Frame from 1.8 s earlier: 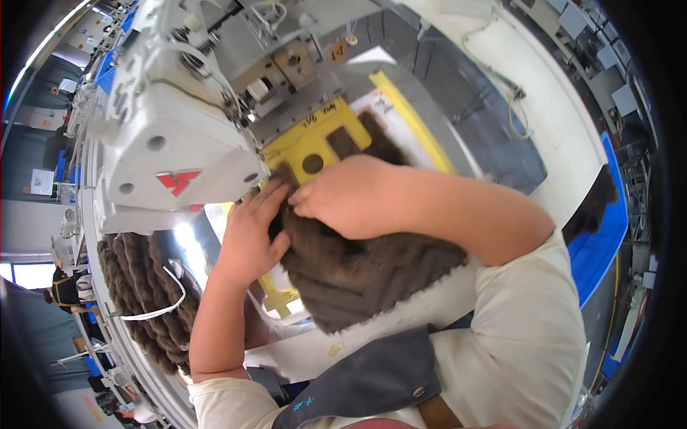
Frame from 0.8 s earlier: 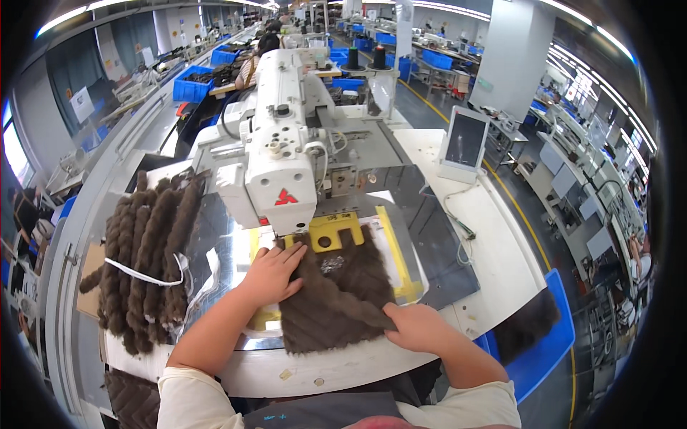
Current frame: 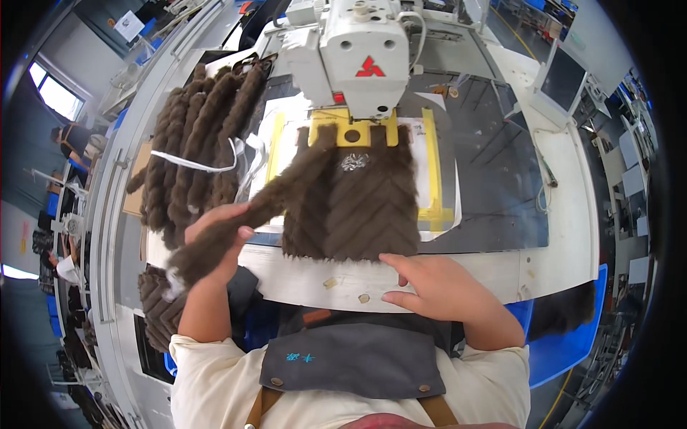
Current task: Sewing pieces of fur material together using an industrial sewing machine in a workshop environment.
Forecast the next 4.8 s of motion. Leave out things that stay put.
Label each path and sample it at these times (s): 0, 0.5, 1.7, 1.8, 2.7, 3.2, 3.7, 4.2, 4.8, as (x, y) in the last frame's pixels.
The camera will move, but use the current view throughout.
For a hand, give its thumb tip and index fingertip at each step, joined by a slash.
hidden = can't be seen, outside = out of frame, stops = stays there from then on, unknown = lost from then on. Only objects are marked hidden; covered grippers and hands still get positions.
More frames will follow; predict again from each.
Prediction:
brown fur strip handle: (263, 206) (309, 227) (334, 158) (335, 154) (330, 171) (325, 177) (327, 169) (330, 170) (335, 170)
green and black thread snips: (549, 174) (549, 174) (549, 174) (549, 174) (567, 156) (439, 170) (441, 189) (435, 202) (427, 202)
left hand: (251, 228)/(242, 207) (321, 247)/(314, 235) (387, 203)/(383, 186) (386, 198)/(381, 187) (386, 183)/(369, 182) (389, 190)/(387, 168) (384, 198)/(386, 174) (390, 203)/(394, 182) (394, 208)/(398, 184)
right hand: (387, 300)/(387, 258) (317, 291)/(337, 310) (413, 197)/(418, 183) (413, 194)/(416, 177) (568, 164)/(571, 163) (433, 172)/(450, 164) (439, 193)/(452, 188) (437, 205)/(449, 195) (423, 209)/(437, 197)

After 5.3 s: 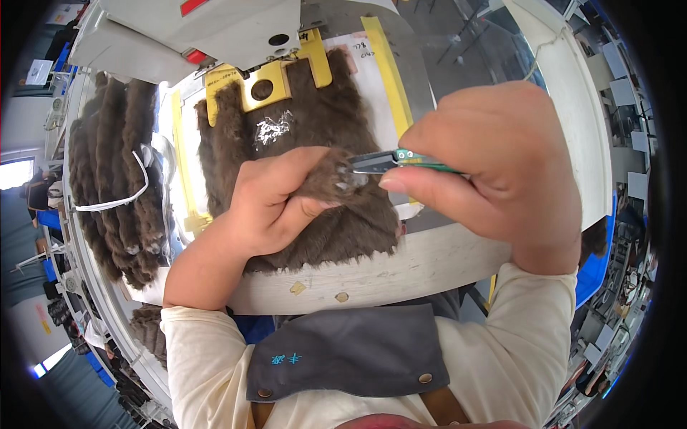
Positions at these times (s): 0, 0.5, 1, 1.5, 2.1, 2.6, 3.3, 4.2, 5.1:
brown fur strip handle: (233, 172) (234, 170) (234, 170) (238, 167) (236, 167) (237, 167) (237, 168) (230, 179) (228, 184)
green and black thread snips: (406, 161) (385, 174) (386, 182) (406, 185) (414, 184) (375, 187) (384, 179) (444, 35) (499, 42)
right hand: (409, 187)/(427, 156) (396, 200)/(408, 171) (408, 205)/(415, 174) (427, 214)/(439, 175) (430, 219)/(440, 169) (413, 211)/(410, 177) (405, 225)/(404, 177) (442, 54)/(451, 39) (350, 162)/(358, 131)

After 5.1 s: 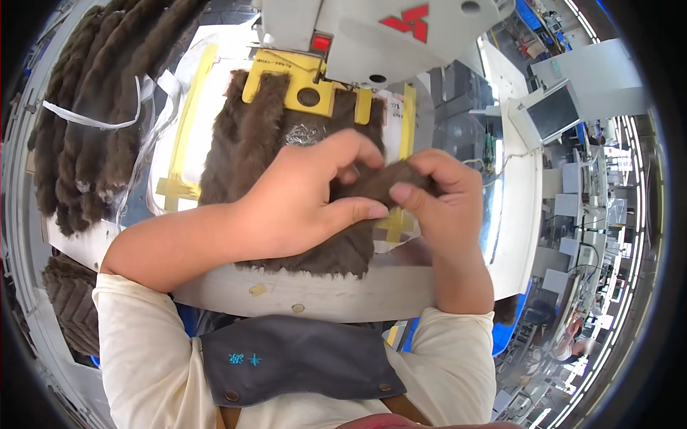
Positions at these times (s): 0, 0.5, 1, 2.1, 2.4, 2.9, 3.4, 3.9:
brown fur strip handle: (258, 166) (308, 215) (302, 216) (304, 216) (305, 211) (299, 217) (302, 212) (306, 217)
left hand: (372, 205)/(372, 174) (317, 158)/(349, 132) (321, 139)/(340, 124) (324, 128)/(336, 112) (328, 131)/(332, 123) (323, 133)/(333, 121) (320, 135)/(331, 122) (321, 148)/(342, 127)
right hand: (386, 196)/(398, 177) (355, 105)/(361, 87) (349, 104)/(355, 87) (378, 112)/(376, 100) (381, 130)/(360, 115) (374, 129)/(360, 119) (376, 124)/(365, 125) (381, 124)/(362, 116)

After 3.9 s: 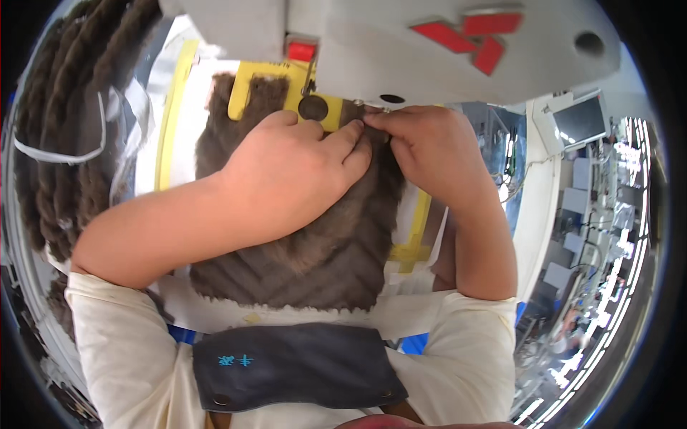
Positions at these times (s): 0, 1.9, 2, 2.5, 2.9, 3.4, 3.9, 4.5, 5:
brown fur strip handle: (306, 249) (344, 199) (331, 207) (293, 227) (296, 240) (306, 248) (296, 231) (356, 224) (375, 263)
brown chevron fur panel: (298, 209) (298, 209) (298, 209) (298, 209) (298, 209) (298, 209) (298, 209) (347, 219) (357, 242)
left hand: (323, 167)/(349, 139) (322, 164)/(338, 128) (323, 154)/(334, 124) (310, 148)/(326, 123) (305, 161)/(323, 138) (306, 173)/(336, 144) (301, 168)/(329, 141) (331, 247)/(331, 222) (347, 271)/(362, 272)
right hand: (398, 133)/(374, 121) (422, 124)/(403, 100) (412, 143)/(381, 115) (393, 142)/(361, 120) (389, 152)/(361, 135) (388, 156)/(371, 151) (375, 154)/(356, 144) (428, 177)/(410, 154) (423, 221)/(422, 198)

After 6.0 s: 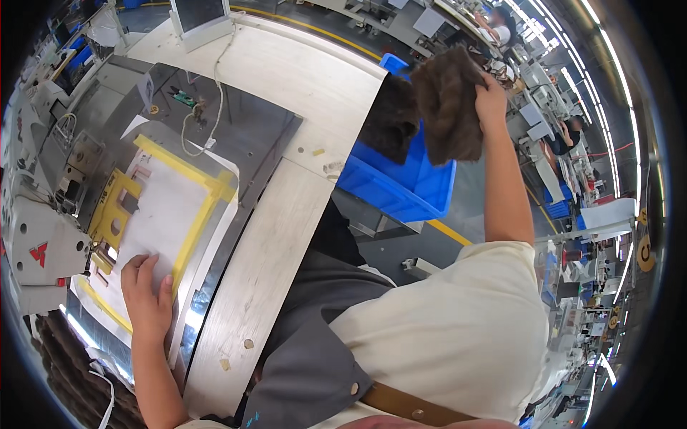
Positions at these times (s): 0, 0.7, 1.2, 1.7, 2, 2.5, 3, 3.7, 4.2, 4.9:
brown fur strip handle: (451, 113) (428, 74) hidden hidden hidden hidden hidden hidden hidden (414, 75)
brown chevron fur panel: (449, 105) (399, 114) (377, 124) stops
brown chevron fur panel with black straps: outside outside outside outside outside outside outside outside (158, 416) (154, 362)
left hand: (164, 279)/(152, 258) (163, 284)/(148, 261) (174, 283)/(156, 260) (167, 339)/(148, 334) outside outside outside outside unknown
right hand: (479, 85)/(476, 73) (420, 109)/(419, 112) (378, 59)/(386, 44) (219, 306)/(211, 306) (211, 300)/(199, 303) (210, 298)/(194, 302) unknown

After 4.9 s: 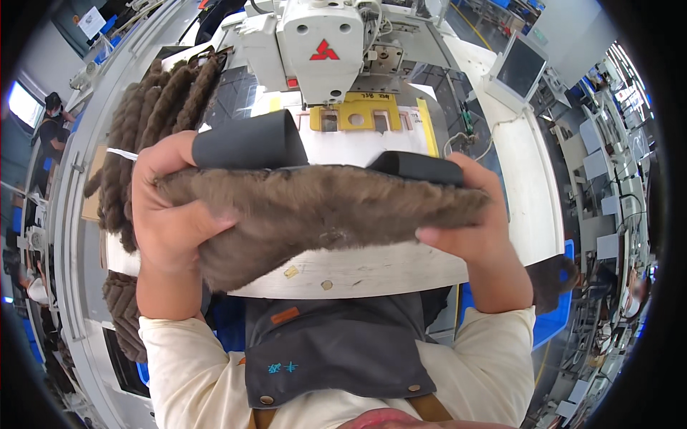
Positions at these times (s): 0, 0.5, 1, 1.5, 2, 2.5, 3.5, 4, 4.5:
brown chevron fur panel with black straps: (322, 214) (342, 244) (341, 243) (344, 244) (348, 219) (346, 212) (345, 211) (345, 215) (353, 208)
left hand: (227, 217)/(228, 154) (308, 201)/(311, 185) (309, 134)/(308, 128) (285, 128)/(275, 138) (299, 94)/(293, 86) (291, 101)/(284, 94) (277, 124)/(268, 119) (301, 176)/(286, 141) (297, 168)/(298, 145)
right hand: (417, 237)/(418, 181) (390, 201)/(385, 175) (389, 144)/(391, 144) (424, 144)/(431, 153) (411, 110)/(421, 119) (414, 116)/(425, 104) (422, 134)/(428, 121) (412, 186)/(415, 170) (407, 165)/(405, 155)

